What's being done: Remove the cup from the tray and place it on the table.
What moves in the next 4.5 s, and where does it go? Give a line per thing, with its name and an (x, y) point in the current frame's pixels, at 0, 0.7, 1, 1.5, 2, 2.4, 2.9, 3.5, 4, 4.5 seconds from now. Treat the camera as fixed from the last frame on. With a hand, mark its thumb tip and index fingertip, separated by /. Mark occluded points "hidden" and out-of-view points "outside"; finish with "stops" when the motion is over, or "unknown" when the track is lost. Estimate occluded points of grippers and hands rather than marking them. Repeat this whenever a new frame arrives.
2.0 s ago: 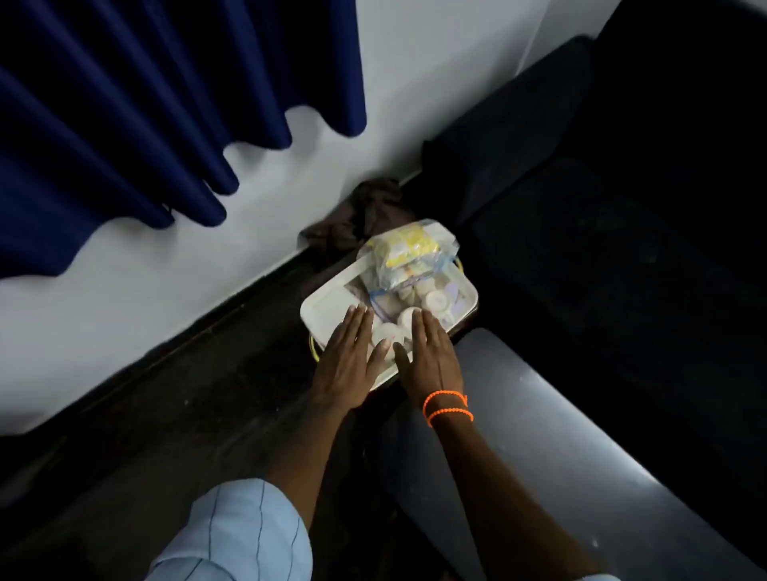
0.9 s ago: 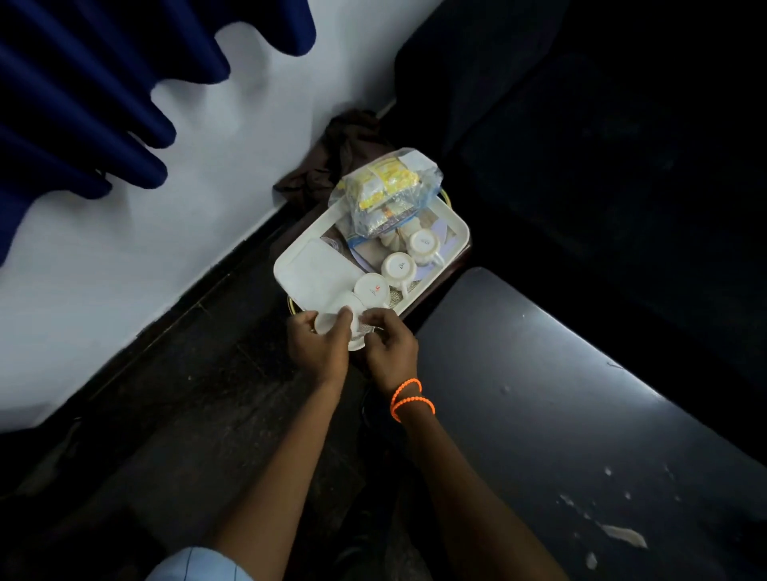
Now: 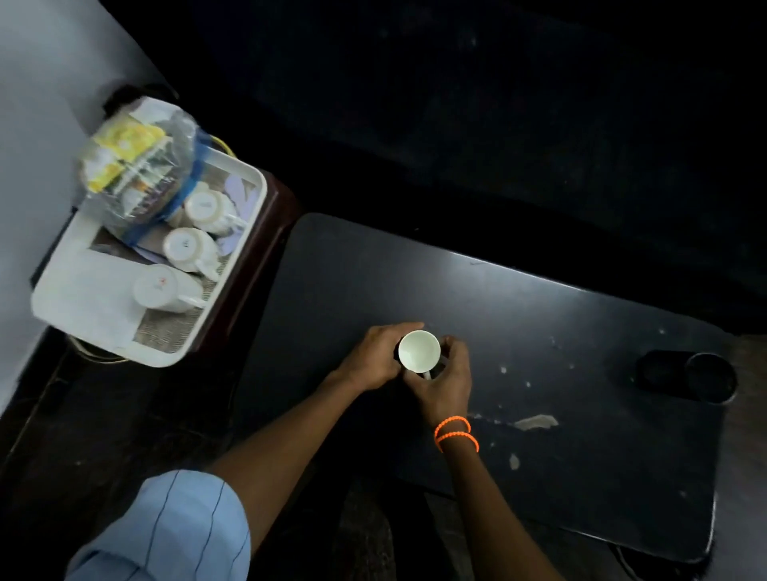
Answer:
plain white mug: (419, 352) (435, 364) stops
plain white mug: (165, 289) (165, 289) (165, 289) (160, 291) (192, 318) (331, 336) (400, 354) stops
white scalloped teacup: (189, 250) (189, 250) (189, 250) (189, 250) (189, 250) (189, 250) (189, 250) (189, 250) (187, 246) (225, 269)
left hand: (397, 365)/(414, 325) (375, 376)/(387, 337) (258, 332)/(259, 300) (126, 267)/(141, 284) (173, 319)/(185, 301) (340, 367)/(324, 324) (416, 373)/(390, 347) (296, 324)/(280, 290) (198, 228)/(187, 236) (204, 271)/(219, 255)
right hand: (402, 372)/(435, 345) (401, 372)/(456, 342) (284, 317)/(300, 303) (180, 274)/(173, 309) (215, 314)/(216, 310) (357, 334)/(348, 324) (427, 339)/(409, 331) (366, 298)/(362, 289) (218, 275)/(208, 251) (231, 270)/(234, 270)

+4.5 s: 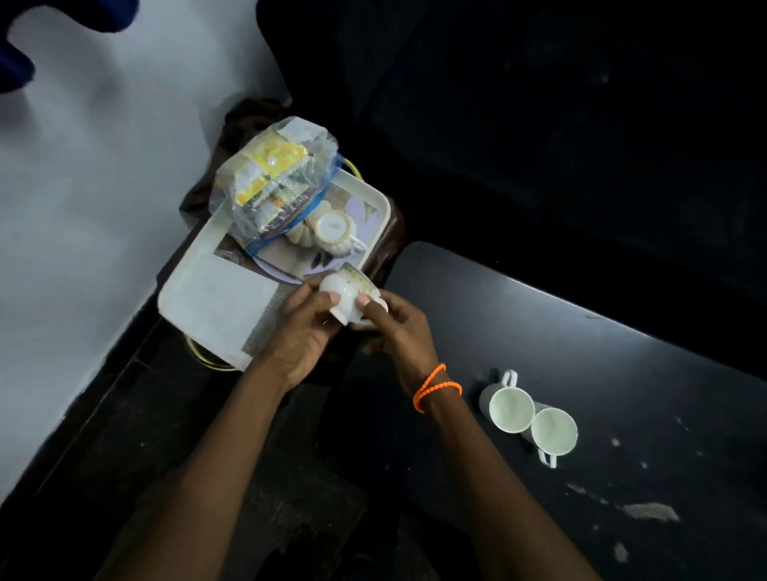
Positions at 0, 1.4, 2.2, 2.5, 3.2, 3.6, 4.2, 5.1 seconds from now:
white scalloped teacup: (351, 296) (474, 425) stops
white scalloped teacup: (336, 231) (336, 231) (330, 235) (338, 255) (535, 450) (522, 487) (516, 457) (516, 453)
left hand: (336, 297)/(343, 279) (422, 413)/(443, 379) (284, 212)/(325, 233) (334, 244)/(341, 240) (506, 462)/(524, 419) (504, 488)/(520, 459) (483, 463)/(502, 443) (472, 426)/(470, 400)
right hand: (363, 299)/(359, 298) (432, 477)/(445, 486) (333, 260)/(346, 217) (352, 263)/(359, 254) (513, 472)/(558, 448) (494, 495)/(535, 495) (484, 473)/(526, 470) (466, 475)/(477, 453)

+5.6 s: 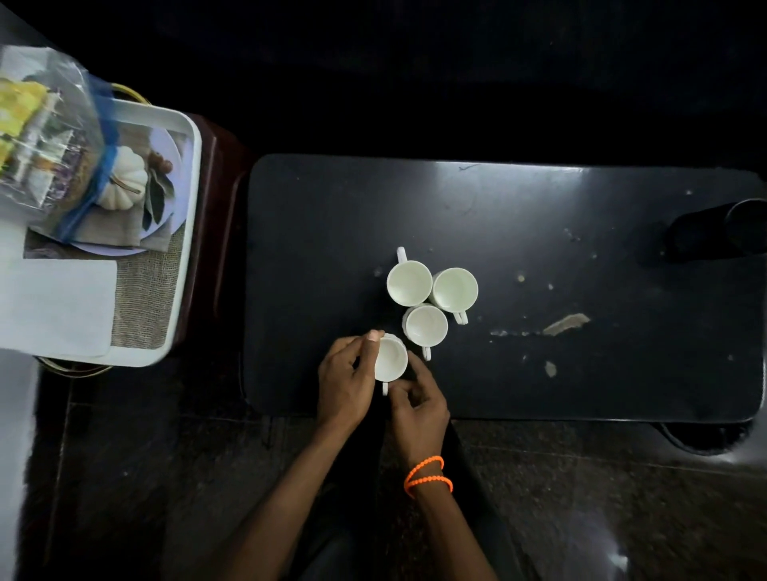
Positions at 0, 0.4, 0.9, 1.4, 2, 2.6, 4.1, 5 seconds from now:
plain white mug: (454, 290) (454, 290) (454, 290) (454, 290) (454, 290) (454, 290) (540, 377) (509, 298)
white scalloped teacup: (387, 358) (391, 376) stops
white scalloped teacup: (424, 325) (424, 325) (424, 325) (438, 334) (462, 383) stops
left hand: (370, 332)/(382, 334) (363, 347)/(386, 349) (377, 312)/(390, 319) (417, 297)/(435, 335) (469, 399)/(460, 368) (470, 398)/(458, 363) (536, 407)/(533, 362) (496, 302)/(490, 304)
right hand: (397, 390)/(402, 350) (400, 406)/(407, 368) (452, 371)/(458, 348) (449, 355)/(451, 324) (475, 408)/(477, 376) (471, 408)/(476, 376) (579, 375)/(553, 366) (532, 261)/(510, 278)

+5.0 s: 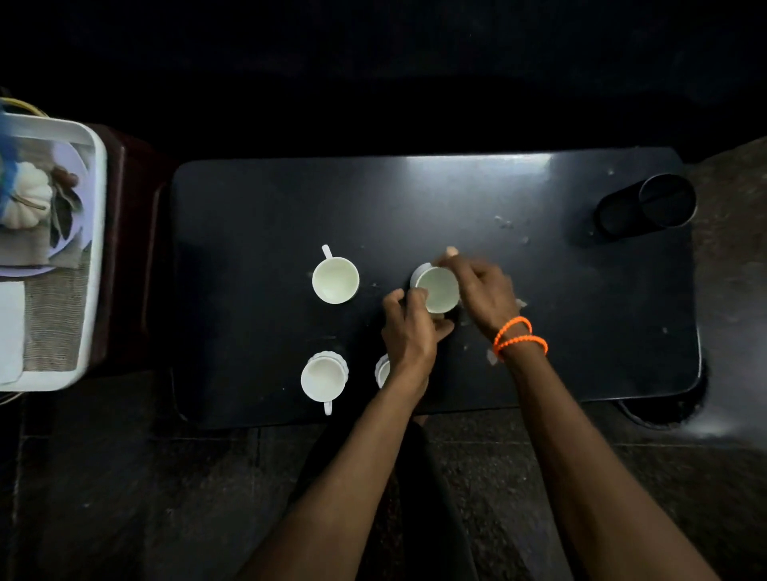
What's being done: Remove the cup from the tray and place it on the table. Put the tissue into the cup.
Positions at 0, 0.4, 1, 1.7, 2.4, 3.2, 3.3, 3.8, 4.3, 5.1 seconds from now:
plain white mug: (435, 289) (419, 290) (417, 274) (417, 274) (416, 272) (400, 281) (400, 281) (400, 281) (395, 277) (399, 283)
plain white mug: (336, 280) (336, 280) (336, 280) (325, 274) (326, 273) (320, 274) (320, 274) (320, 274) (327, 270) (320, 277)
white scalloped teacup: (383, 371) (383, 371) (383, 371) (383, 371) (383, 371) (393, 368) (392, 372) (395, 369) (406, 375) (406, 375)
right hand: (452, 250)/(436, 269) (378, 251)/(402, 278) (411, 205)/(397, 227) (351, 263)/(339, 275) (390, 286)/(427, 259) (364, 369)/(409, 337) (361, 384)/(402, 350) (367, 371)/(405, 345) (371, 287)/(404, 262) (145, 252)/(161, 224)

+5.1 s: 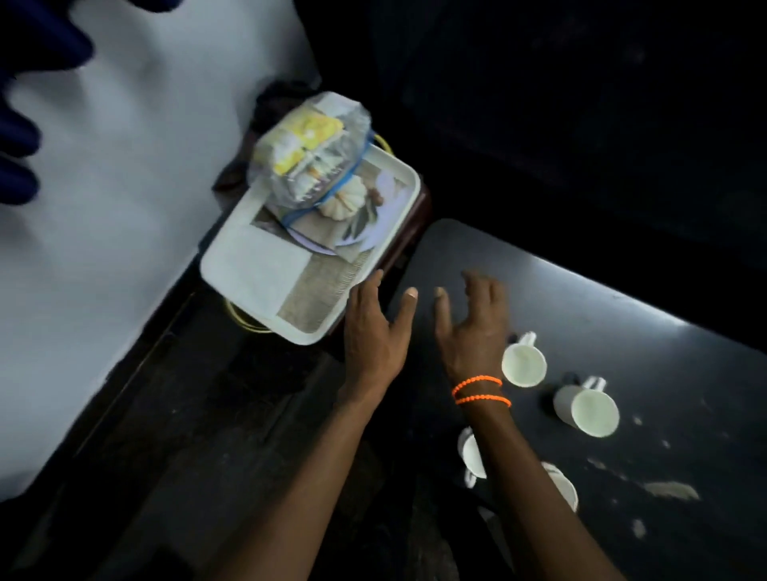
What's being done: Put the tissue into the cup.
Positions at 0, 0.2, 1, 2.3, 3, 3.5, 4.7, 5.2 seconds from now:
white tissues: (258, 271) (258, 271) (279, 243) outside outside outside (678, 526) (700, 532)
tall black tumbler: outside outside outside outside outside outside (682, 516) (660, 494)
left hand: (410, 289)/(379, 272) (298, 276)/(278, 265) (261, 281)/(246, 277) outside outside outside (732, 502)/(686, 496) (651, 439)/(652, 436)
right hand: (444, 293)/(462, 277) (340, 285)/(346, 263) (282, 252)/(294, 244) outside outside outside outside/(722, 537) outside

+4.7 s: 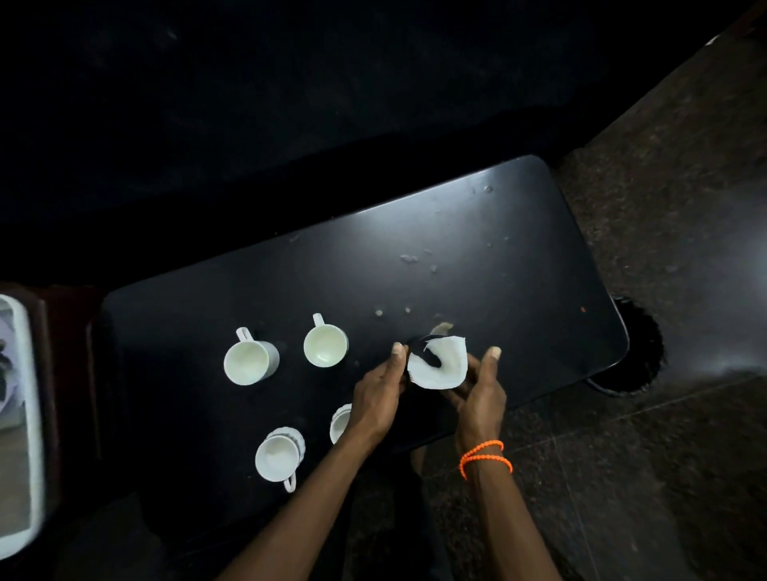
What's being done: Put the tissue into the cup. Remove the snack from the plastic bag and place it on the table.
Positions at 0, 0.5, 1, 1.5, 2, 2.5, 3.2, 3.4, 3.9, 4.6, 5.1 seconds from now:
white tissues: (440, 365) (459, 353) stops
tall black tumbler: (430, 359) (408, 358) stops
clear zip bag with blue seal: outside outside outside outside outside outside (104, 378) (150, 378) (157, 379) (138, 387) (108, 433)
yellow snack packet: outside outside outside outside outside outside (150, 377) (188, 373) (177, 373) (177, 341) (12, 393)
left hand: (401, 341)/(413, 348) (319, 352)/(330, 344) (70, 378)/(77, 364) outside outside outside outside/(2, 373) outside/(33, 355) (40, 387)/(42, 382) outside outside
right hand: (494, 348)/(452, 352) (410, 287)/(407, 291) (61, 323)/(90, 315) outside outside outside (75, 353)/(85, 368) (139, 352)/(146, 361) (115, 357)/(117, 354) (126, 363)/(137, 356) outside

